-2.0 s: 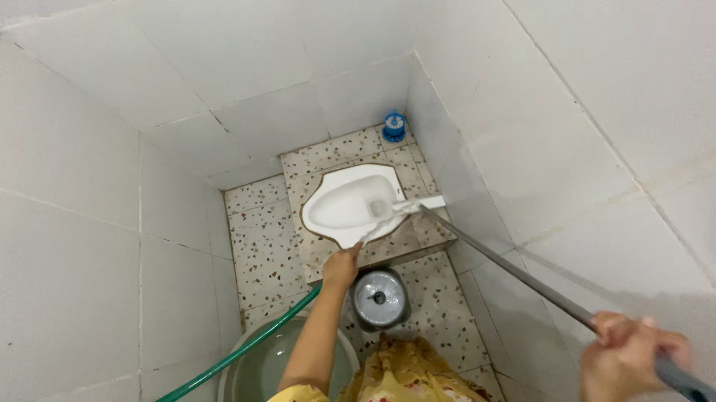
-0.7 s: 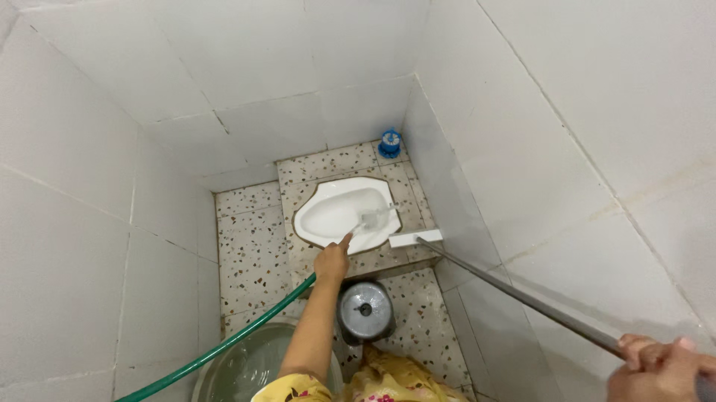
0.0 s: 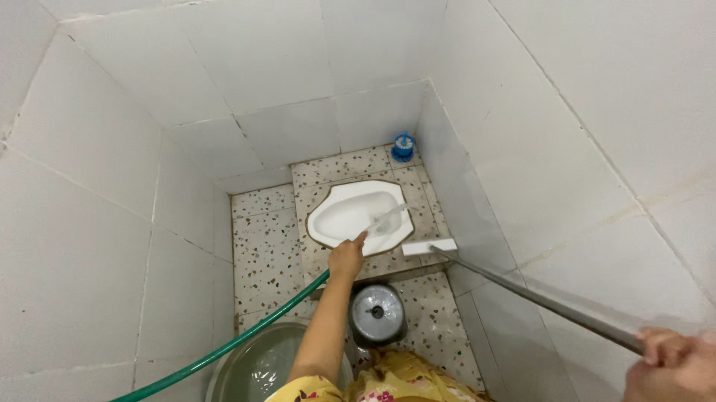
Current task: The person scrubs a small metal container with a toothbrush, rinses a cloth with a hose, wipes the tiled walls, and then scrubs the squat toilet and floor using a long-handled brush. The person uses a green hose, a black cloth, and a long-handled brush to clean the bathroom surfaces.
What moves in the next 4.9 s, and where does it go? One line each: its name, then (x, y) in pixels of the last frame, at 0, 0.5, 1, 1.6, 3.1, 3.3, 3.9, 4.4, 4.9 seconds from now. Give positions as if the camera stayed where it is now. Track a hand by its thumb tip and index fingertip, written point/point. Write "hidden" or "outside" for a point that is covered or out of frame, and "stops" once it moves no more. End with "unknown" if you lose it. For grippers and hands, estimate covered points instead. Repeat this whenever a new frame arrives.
long-handled brush with gray pole and white head: (531, 297) (491, 248) (460, 239) (452, 244) (360, 254) (382, 274) outside outside outside
green hose: (241, 339) (228, 343) (219, 359) (213, 374) outside (184, 366) stops
left hand: (362, 245)/(366, 232) (363, 244)/(368, 232) (354, 242)/(355, 233) (328, 235)/(330, 229) (285, 322)/(274, 297) (275, 310)/(258, 293) (414, 374)/(405, 381) outside outside/(471, 395)
right hand: (648, 315)/(644, 331) (554, 269)/(552, 279) (511, 272)/(508, 277) (533, 267)/(533, 271) (436, 297)/(439, 300) (469, 325)/(471, 329) outside outside outside

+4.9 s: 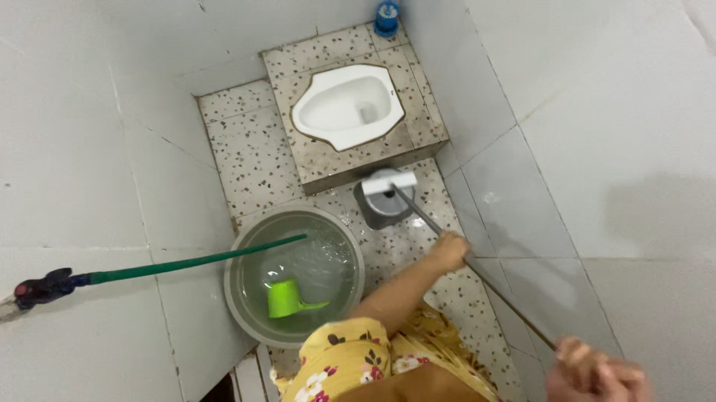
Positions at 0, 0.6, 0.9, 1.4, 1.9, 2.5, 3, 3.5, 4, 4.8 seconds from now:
long-handled brush with gray pole and white head: (470, 262) (543, 216) (551, 177) (502, 168) (509, 173) (509, 173) (507, 197) (520, 236) (508, 294) (510, 317)
green hose: (190, 262) (190, 262) (190, 262) (190, 262) (190, 262) (190, 262) (190, 262) (190, 262) (201, 236) (272, 221)
gray plastic stool: (385, 198) (385, 198) (385, 198) (385, 198) (404, 176) (417, 110) stops
left hand: (464, 264)/(466, 258) (528, 216)/(518, 210) (462, 218)/(457, 214) (406, 229)/(390, 208) (427, 196)/(410, 166) (440, 158)/(436, 151) (399, 247)/(388, 250) (354, 250)/(343, 251) (262, 246)/(223, 242) (318, 215)/(304, 206)
right hand: (599, 359)/(599, 384) (700, 281)/(707, 290) (587, 171)/(590, 181) (566, 149)/(561, 158) (565, 164)/(569, 171) (571, 172)/(576, 176) (559, 198)/(561, 202) (548, 249)/(559, 243) (539, 323)/(535, 334) (534, 342)/(522, 344)

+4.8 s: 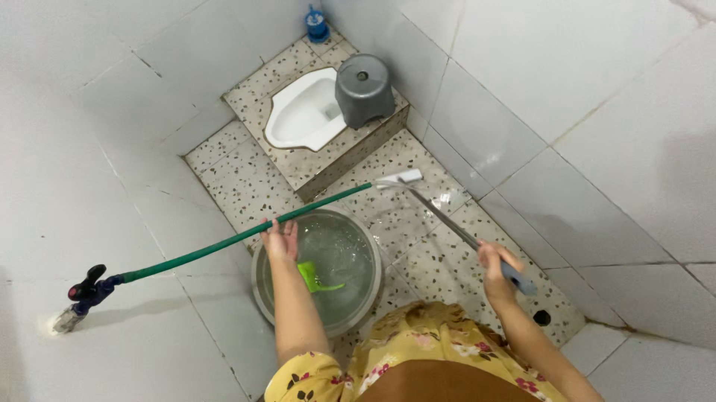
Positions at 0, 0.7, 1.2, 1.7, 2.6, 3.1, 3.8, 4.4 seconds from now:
long-handled brush with gray pole and white head: (459, 231) (500, 245) (523, 258) (439, 211) (637, 356) (486, 232) (472, 228) (587, 376)
green hose: (241, 237) (238, 233) (232, 235) (225, 230) (333, 207) stops
left hand: (273, 216)/(263, 214) (259, 208)/(271, 202) (264, 205)/(271, 204) (311, 203)/(302, 204) (641, 393)/(625, 387) (483, 254)/(479, 254) (467, 253)/(465, 249) (559, 393)/(557, 387)
right hand: (489, 244)/(480, 252) (578, 272)/(582, 286) (614, 279)/(614, 298) (472, 248)/(468, 248) outside (542, 320)/(537, 322) (518, 314)/(516, 317) outside

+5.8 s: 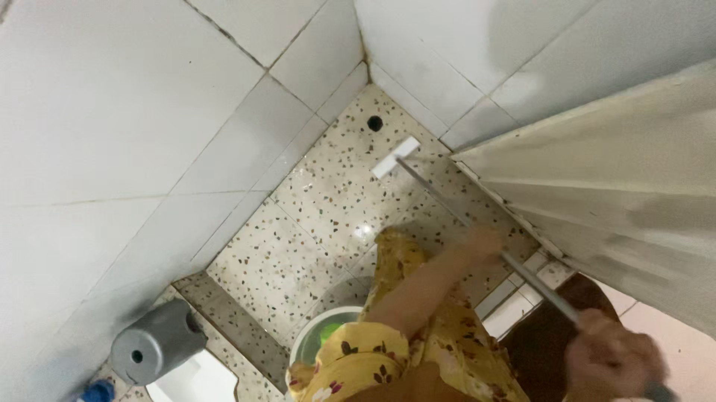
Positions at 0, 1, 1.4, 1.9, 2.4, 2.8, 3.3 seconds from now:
long-handled brush with gray pole and white head: (492, 246) (478, 241) (423, 203) (379, 243) (456, 190) (444, 196) (485, 221)
left hand: (486, 260)/(488, 251) (481, 242)/(482, 236) (426, 212)/(429, 206) (392, 240)/(386, 246) (458, 195)/(460, 187) (445, 205)/(444, 199) (484, 225)/(483, 220)
right hand: (559, 319)/(553, 331) (563, 299)/(557, 300) (485, 273)/(486, 282) (451, 265)/(458, 275) (546, 252)/(552, 269) (520, 252)/(528, 267) (590, 306)/(583, 311)

